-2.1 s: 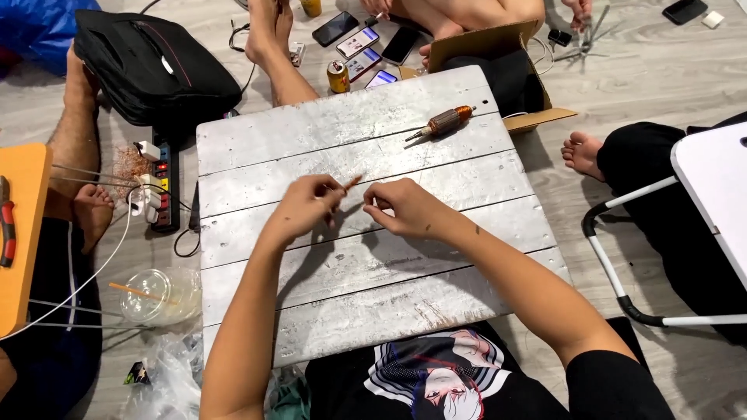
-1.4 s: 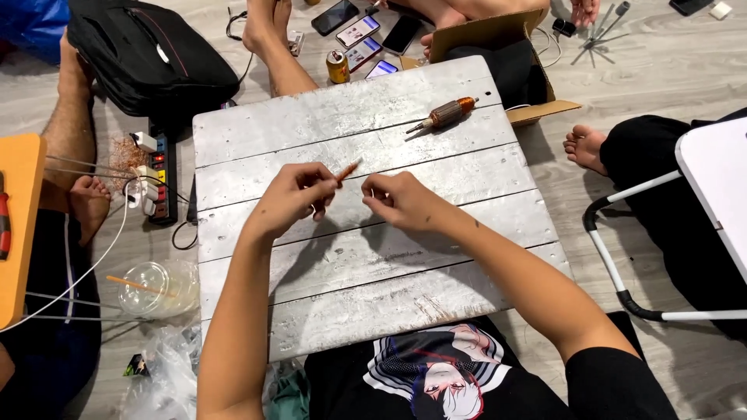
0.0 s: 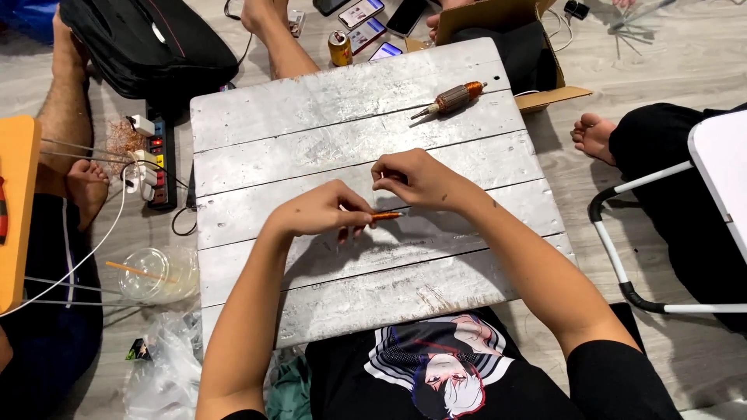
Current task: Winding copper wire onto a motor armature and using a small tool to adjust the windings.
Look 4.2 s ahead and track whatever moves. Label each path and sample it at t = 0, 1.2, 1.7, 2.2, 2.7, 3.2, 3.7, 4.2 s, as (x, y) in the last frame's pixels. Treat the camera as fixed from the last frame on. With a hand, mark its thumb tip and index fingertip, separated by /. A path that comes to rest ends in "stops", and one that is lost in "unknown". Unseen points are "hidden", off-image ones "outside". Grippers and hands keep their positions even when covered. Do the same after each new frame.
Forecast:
thin metal rod wound with copper wire: (379, 216) (366, 192) (360, 168) (367, 190) (372, 175) (370, 173) (355, 144) (348, 166)
left hand: (367, 220)/(373, 228) (358, 201)/(367, 206) (355, 178)/(362, 184) (363, 197)/(369, 200) (369, 179)/(372, 195) (367, 179)/(370, 182) (352, 149)/(364, 158) (341, 146)/(357, 147)
right hand: (375, 181)/(379, 181) (376, 178)/(380, 179) (377, 190)/(380, 190) (376, 193)/(380, 193) (380, 172)/(382, 174) (381, 181)/(384, 183) (379, 171)/(382, 171) (369, 182)/(364, 201)

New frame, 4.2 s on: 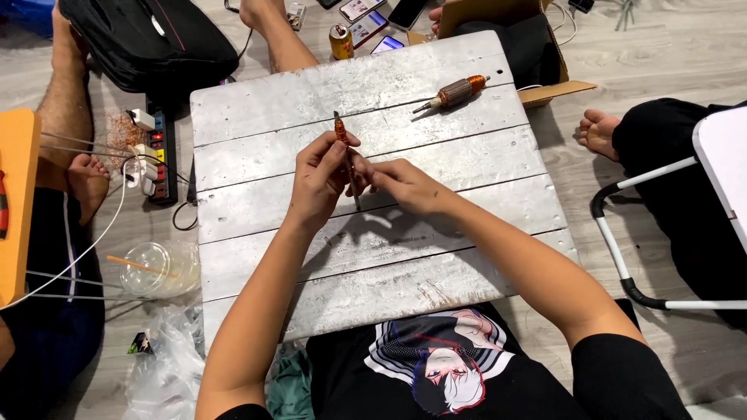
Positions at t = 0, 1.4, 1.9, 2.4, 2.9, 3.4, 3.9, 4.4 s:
thin metal rod wound with copper wire: (348, 161) (351, 147) (358, 154) (356, 153) (353, 152) stops
left hand: (340, 141)/(356, 142) (345, 139)/(356, 132) (354, 148)/(367, 141) (355, 151)/(365, 140) (352, 146)/(362, 140) (352, 144)/(362, 136) stops
right hand: (369, 177)/(364, 196) (368, 180)/(363, 172) (368, 188)/(363, 192) (369, 181)/(365, 176) (364, 183)/(358, 182) (370, 180)/(367, 170) (367, 174)/(366, 166) (369, 177)/(361, 175)

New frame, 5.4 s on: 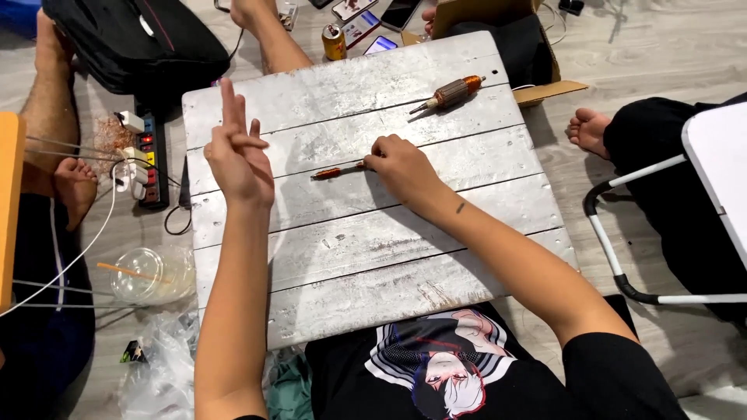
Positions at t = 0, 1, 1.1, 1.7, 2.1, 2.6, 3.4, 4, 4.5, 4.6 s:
motor armature with copper windings: (451, 94) (451, 94) (451, 94) (451, 94) (450, 86) (434, 106) (382, 143) (386, 146) (405, 123) (406, 123)
left hand: (230, 130)/(249, 153) (412, 125)/(445, 156) (396, 124)/(432, 149) (374, 156)/(380, 140) (363, 160)/(368, 154) (363, 162)/(364, 144) (364, 162)/(354, 131) (332, 144)/(337, 137) (318, 138)/(322, 137) (317, 138)/(323, 138)
right hand: (372, 165)/(368, 164) (412, 144)/(362, 205) (398, 127)/(374, 205) (402, 112)/(399, 121) (415, 93)/(433, 102) (433, 118)/(448, 118) (382, 151)/(406, 156) (386, 154)/(407, 153) (403, 134)/(424, 133) (401, 133)/(427, 133)

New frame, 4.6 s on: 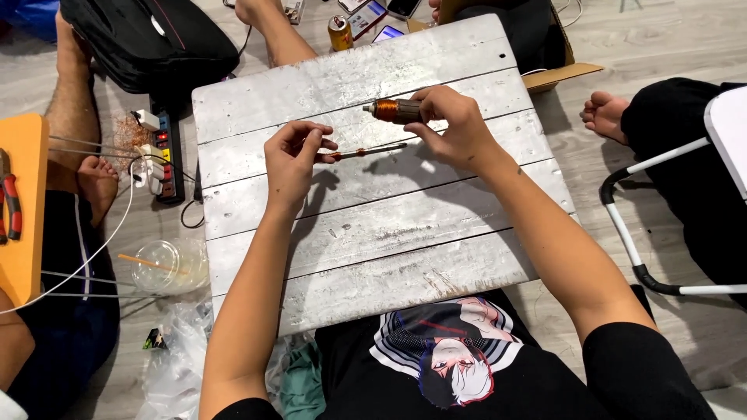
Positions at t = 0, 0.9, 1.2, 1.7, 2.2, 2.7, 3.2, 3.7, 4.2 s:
motor armature with copper windings: (407, 112) (415, 101) (427, 105) (426, 121) (414, 125) (460, 74) (583, 56) (467, 124) (462, 125)
left hand: (318, 130)/(324, 130) (340, 148)/(341, 144) (333, 142)/(334, 140) (322, 128)/(323, 129) (328, 134)/(330, 130) (326, 156)/(319, 114) (207, 140)/(230, 116) (317, 33)/(331, 12) (426, 109)/(422, 111)
right hand: (402, 123)/(428, 122) (418, 103)/(433, 104) (438, 92)/(439, 95) (440, 118)/(436, 103) (425, 127)/(429, 112) (476, 68)/(480, 48) (605, 34)/(577, 49) (465, 137)/(466, 110) (417, 66)/(402, 35)

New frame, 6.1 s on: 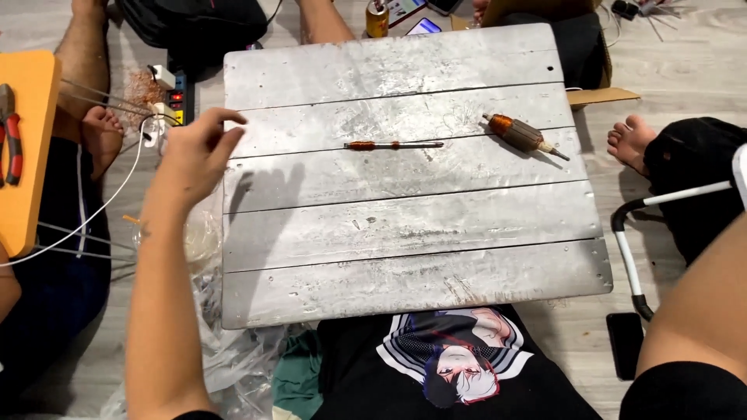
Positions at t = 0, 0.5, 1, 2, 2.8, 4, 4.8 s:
loose strand of thin copper wire: hidden hidden hidden hidden (551, 92) (461, 131) hidden
left hand: (241, 132)/(245, 124) (258, 108)/(249, 110) (323, 13)/(303, 14) (468, 97)/(484, 95) (339, 71)/(338, 67) (211, 102)/(210, 99) (345, 155)/(345, 162)

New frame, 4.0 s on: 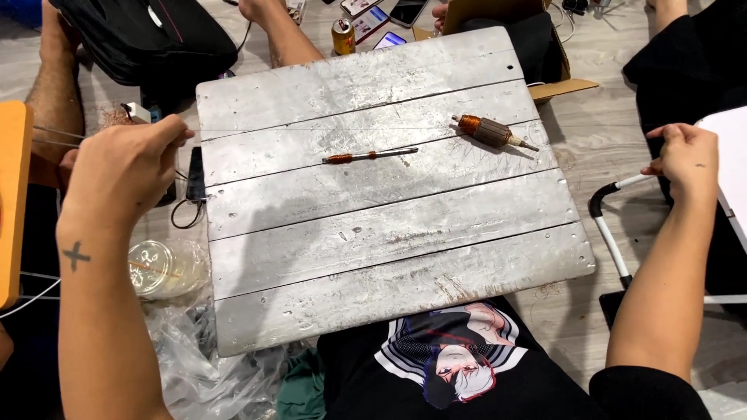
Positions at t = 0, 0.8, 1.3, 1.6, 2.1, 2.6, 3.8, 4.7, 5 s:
thin metal rod wound with copper wire: (370, 155) (370, 155) (370, 155) (370, 155) (421, 124) (432, 138) (412, 147) (396, 159) (396, 173)
left hand: (172, 135)/(170, 132) (301, 170)/(302, 177) (433, 153)/(428, 159) (397, 152)/(389, 144) (389, 146)/(393, 137) (398, 155)/(408, 149) (389, 154)/(399, 165) (381, 165)/(378, 173) (388, 180)/(382, 191)
right hand: (674, 128)/(651, 137) (691, 131)/(689, 118) (453, 162)/(460, 149) (443, 136)/(446, 133) (424, 137)/(427, 137) (417, 141)/(422, 141) (408, 169)/(409, 170) (401, 182)/(401, 181) (400, 176)/(400, 176)

